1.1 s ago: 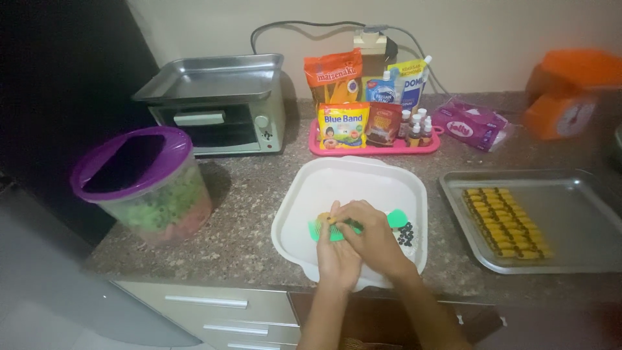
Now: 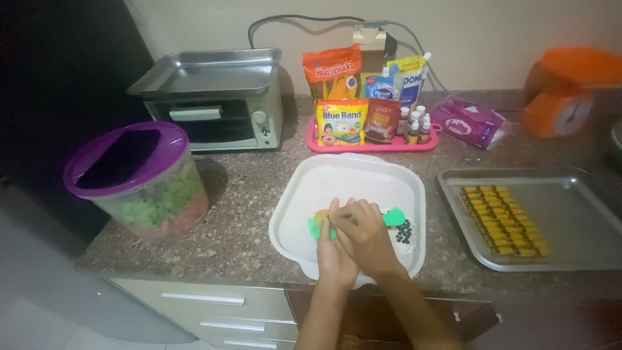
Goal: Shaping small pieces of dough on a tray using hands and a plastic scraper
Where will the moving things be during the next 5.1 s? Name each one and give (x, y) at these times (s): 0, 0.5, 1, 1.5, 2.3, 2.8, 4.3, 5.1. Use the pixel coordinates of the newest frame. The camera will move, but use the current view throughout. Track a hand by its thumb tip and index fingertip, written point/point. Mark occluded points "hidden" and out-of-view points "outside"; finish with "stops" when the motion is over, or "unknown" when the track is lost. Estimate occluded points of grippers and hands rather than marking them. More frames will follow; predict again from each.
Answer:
green plastic comb scraper: (354, 223) (352, 223) (352, 223) (359, 221) (452, 225) (502, 234) (433, 205) (329, 207)
small yellow dough piece: (328, 217) (328, 219) (328, 219) (341, 216) (453, 208) (565, 211) hidden (567, 252)
left hand: (324, 216)/(334, 200) (322, 215)/(334, 200) (323, 216)/(334, 200) (327, 212)/(339, 197) (421, 203)/(437, 192) (467, 208)/(487, 205) (394, 194)/(413, 178) (294, 205)/(311, 188)
right hand: (334, 222)/(332, 224) (332, 226)/(331, 225) (340, 230)/(331, 225) (347, 217)/(341, 209) (443, 214)/(442, 206) (550, 218)/(542, 213) (510, 229)/(498, 225) (357, 231)/(340, 226)

